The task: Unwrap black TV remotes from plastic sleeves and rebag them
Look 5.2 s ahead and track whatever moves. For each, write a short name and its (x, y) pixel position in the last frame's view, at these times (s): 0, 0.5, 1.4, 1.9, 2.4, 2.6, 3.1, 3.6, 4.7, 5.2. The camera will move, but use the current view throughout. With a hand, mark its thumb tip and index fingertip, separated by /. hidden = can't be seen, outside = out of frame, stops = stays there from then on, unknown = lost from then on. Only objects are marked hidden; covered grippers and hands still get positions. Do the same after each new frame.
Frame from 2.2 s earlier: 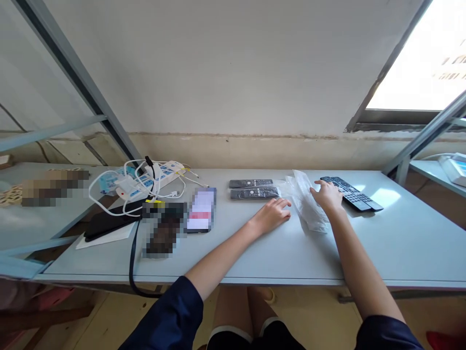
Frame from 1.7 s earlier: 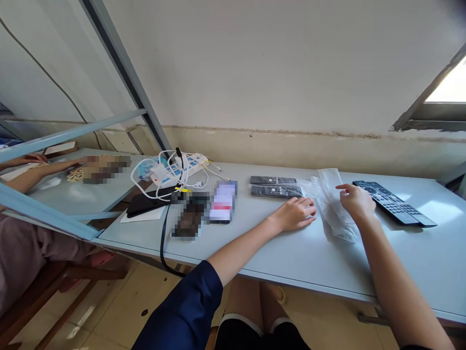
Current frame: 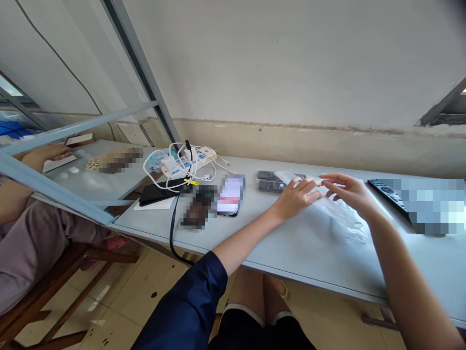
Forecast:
black TV remote: (397, 202) (397, 202) (405, 202) (381, 198) (389, 191) (412, 157) (359, 154) (378, 143) (352, 147) (347, 141)
clear plastic sleeve: (306, 187) (292, 192) (291, 187) (291, 187) (288, 185) (289, 180) (291, 179) (293, 181) (287, 189) (287, 189)
left hand: (313, 194)/(318, 195) (299, 194)/(311, 196) (300, 190)/(304, 194) (309, 196)/(309, 186) (296, 183)/(301, 187) (291, 177)/(299, 179) (286, 177)/(293, 178) (282, 181)/(287, 184) (306, 219)/(319, 190) unknown
right hand: (319, 180)/(315, 180) (330, 198)/(327, 193) (374, 197)/(379, 190) (371, 194)/(373, 190) (368, 186)/(372, 189) (386, 165)/(398, 164) (324, 177)/(329, 163) (356, 178)/(330, 167) (358, 173)/(347, 163) (360, 175)/(349, 165)

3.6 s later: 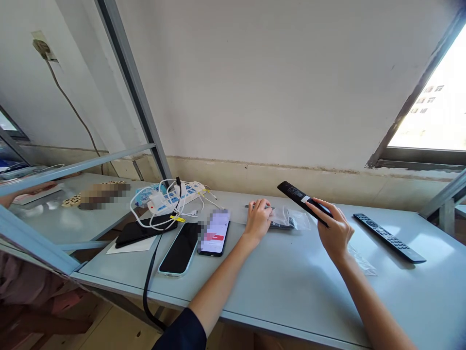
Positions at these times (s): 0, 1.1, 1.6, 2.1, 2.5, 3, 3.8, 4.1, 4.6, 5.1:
black TV remote: (304, 201) (310, 200) (312, 197) (313, 197) (312, 198) (308, 199) (308, 201) (325, 203) (318, 219) (324, 197)
clear plastic sleeve: (275, 216) (264, 227) (264, 227) (264, 227) (261, 232) (258, 229) (257, 215) (263, 216) (269, 220) (267, 224)
left hand: (266, 215)/(271, 218) (286, 256)/(295, 226) unknown
right hand: (326, 213)/(304, 203) (327, 209)/(317, 199) (329, 210)/(319, 201) (332, 210)/(319, 200) (332, 210)/(318, 200) (313, 204)/(318, 200) (323, 211)/(307, 213) (336, 204)/(350, 198) (341, 208)/(336, 201) (332, 202)/(348, 204)

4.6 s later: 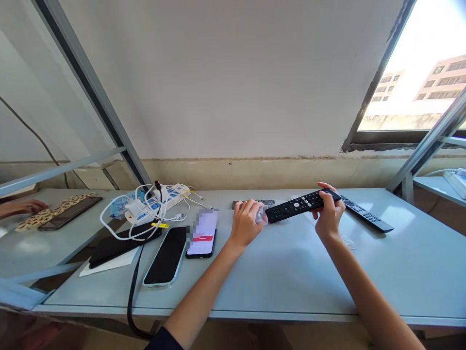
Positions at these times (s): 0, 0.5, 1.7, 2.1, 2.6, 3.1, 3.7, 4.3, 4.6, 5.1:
black TV remote: (301, 205) (304, 183) (293, 202) (292, 207) (299, 208) (288, 214) (266, 217) (265, 214) (265, 205) (246, 216)
clear plastic sleeve: (256, 213) (255, 217) (256, 211) (244, 221) (240, 230) (234, 232) (233, 222) (248, 215) (253, 209) (254, 218)
left hand: (261, 212)/(264, 208) (259, 216)/(262, 216) (260, 207)/(261, 211) (268, 220)/(269, 217) (280, 231)/(274, 222) (277, 234)/(269, 222) (267, 220)/(264, 212) (262, 219)/(259, 203) (258, 213)/(254, 202) (262, 222)/(262, 208)
right hand: (321, 192)/(316, 186) (313, 188)/(327, 188) (309, 191)/(310, 191) (309, 189)/(311, 193) (315, 188)/(322, 192) (309, 191)/(311, 195) (280, 210)/(275, 208) (279, 202)/(268, 200) (289, 191)/(276, 191) (268, 219)/(264, 209)

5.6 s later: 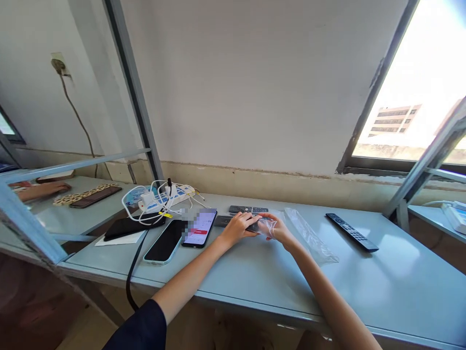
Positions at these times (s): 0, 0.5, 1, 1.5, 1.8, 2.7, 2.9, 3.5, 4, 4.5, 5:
black TV remote: (237, 224) (241, 232) (243, 231) stops
black TV remote: (351, 232) (351, 232) (351, 232) (351, 232) (351, 232) (351, 232) (350, 232) (305, 219) (291, 200) (279, 202) (282, 198)
clear plastic sleeve: (245, 225) (249, 236) (253, 234) stops
clear plastic sleeve: (310, 235) (310, 235) (310, 235) (312, 237) (302, 227) (256, 222) (254, 222) (249, 225) (247, 212) (247, 218) (231, 193)
left hand: (256, 233)/(260, 218) (264, 243)/(270, 236) (267, 247)/(266, 227) (263, 237)/(263, 219) (264, 235)/(269, 223) (251, 219)/(269, 211) (254, 223)/(269, 218) (261, 226)/(266, 230) (243, 212)/(253, 212) (253, 220)/(256, 223) (248, 215)/(252, 217)
right hand: (255, 223)/(256, 218) (285, 217)/(280, 209) (277, 219)/(270, 215) (295, 226)/(292, 220) (297, 225)/(292, 221) (293, 212)/(289, 209) (331, 221)/(332, 213) (302, 222)/(309, 217) (292, 206)/(293, 200) (284, 206)/(278, 204) (290, 207)/(278, 207)

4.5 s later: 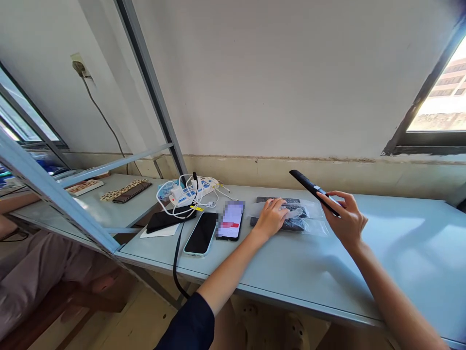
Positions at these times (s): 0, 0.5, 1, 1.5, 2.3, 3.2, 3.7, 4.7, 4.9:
black TV remote: (315, 193) (320, 188) (315, 192) (317, 210) (307, 213) (301, 206) (293, 205) (274, 215) (274, 215)
clear plastic sleeve: (280, 211) (262, 185) (277, 208) (276, 208) (262, 205) (275, 205) (281, 206) (283, 218) (283, 217)
left hand: (285, 212)/(288, 215) (279, 207)/(284, 209) (281, 212)/(285, 211) (282, 211)/(285, 205) (286, 216)/(286, 208) (280, 210)/(280, 200) (286, 214)/(285, 200) (294, 230)/(298, 215) (294, 225)/(296, 211)
right hand: (324, 197)/(315, 195) (333, 199)/(317, 199) (320, 198)/(320, 192) (344, 196)/(341, 201) (314, 207)/(313, 206) (324, 195)/(309, 197) (318, 194)/(297, 205) (295, 218)/(295, 210) (298, 215)/(297, 206)

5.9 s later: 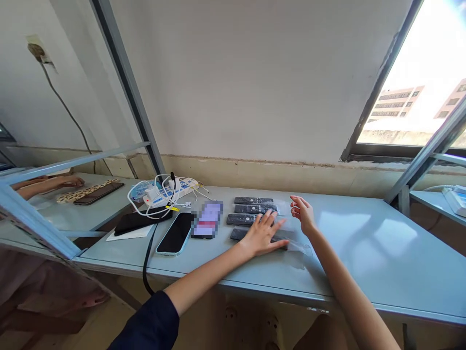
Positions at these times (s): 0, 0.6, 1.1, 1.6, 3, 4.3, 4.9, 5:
black TV remote: (251, 221) (253, 213) (260, 217) (259, 213) (257, 210) (318, 227) stops
black TV remote: (258, 237) (258, 224) (260, 224) (260, 222) (256, 220) (310, 233) (307, 237) (304, 236)
clear plastic sleeve: (262, 222) (265, 214) (270, 218) (270, 215) (265, 212) (323, 234) stops
clear plastic sleeve: (269, 240) (268, 225) (271, 226) (271, 223) (264, 221) (312, 240) (308, 242) (305, 241)
black remote in plastic sleeve: (254, 200) (254, 200) (254, 200) (254, 200) (256, 195) (334, 221) stops
black remote in plastic sleeve: (256, 209) (256, 205) (260, 206) (258, 205) (259, 203) (328, 224) stops
left hand: (289, 243)/(286, 221) (276, 221)/(263, 202) (259, 205)/(253, 197) (243, 201)/(238, 195) (245, 192)/(247, 188) (254, 200)/(256, 198) (263, 214)/(269, 209) (262, 214)/(267, 207)
right hand: (290, 196)/(288, 198) (277, 210)/(274, 209) (282, 207)/(279, 206) (298, 209)/(294, 206) (241, 233)/(239, 201) (286, 205)/(295, 198) (288, 209)/(289, 208) (284, 210)/(286, 208)

